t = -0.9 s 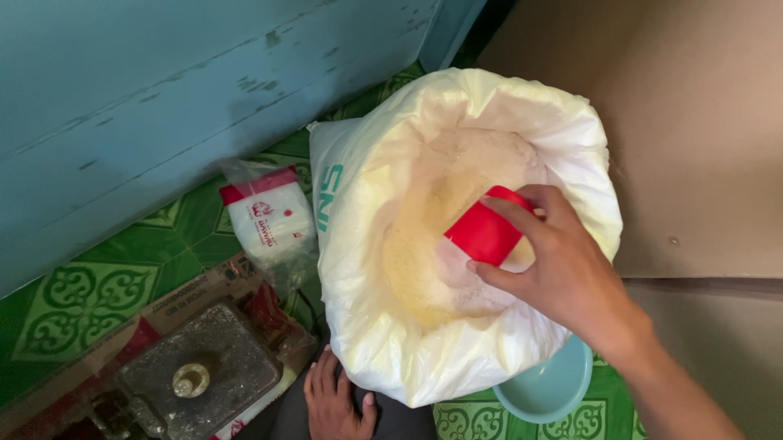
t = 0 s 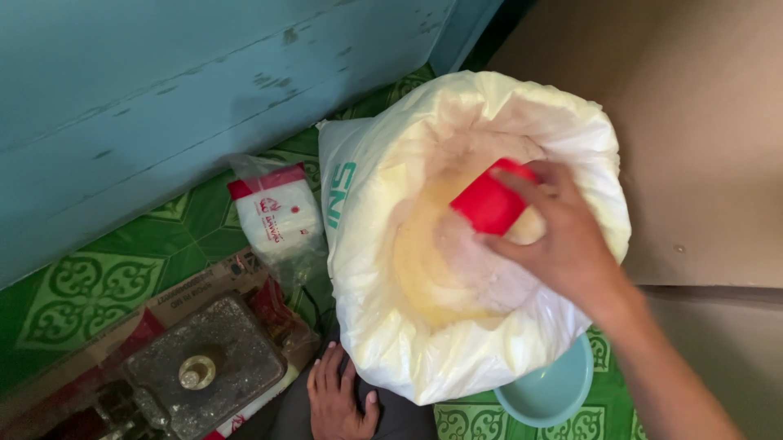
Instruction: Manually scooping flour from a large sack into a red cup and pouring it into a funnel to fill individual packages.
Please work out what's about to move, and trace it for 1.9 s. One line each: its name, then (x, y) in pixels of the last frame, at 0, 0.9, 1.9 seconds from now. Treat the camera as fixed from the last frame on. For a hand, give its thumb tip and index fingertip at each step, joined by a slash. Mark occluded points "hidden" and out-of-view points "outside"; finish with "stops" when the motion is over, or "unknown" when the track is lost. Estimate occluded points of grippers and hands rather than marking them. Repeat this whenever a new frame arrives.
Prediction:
red plastic cup: (494, 197) (481, 213) (520, 230)
right hand: (487, 244)/(498, 173) (466, 244)/(485, 192) (510, 246)/(521, 197)

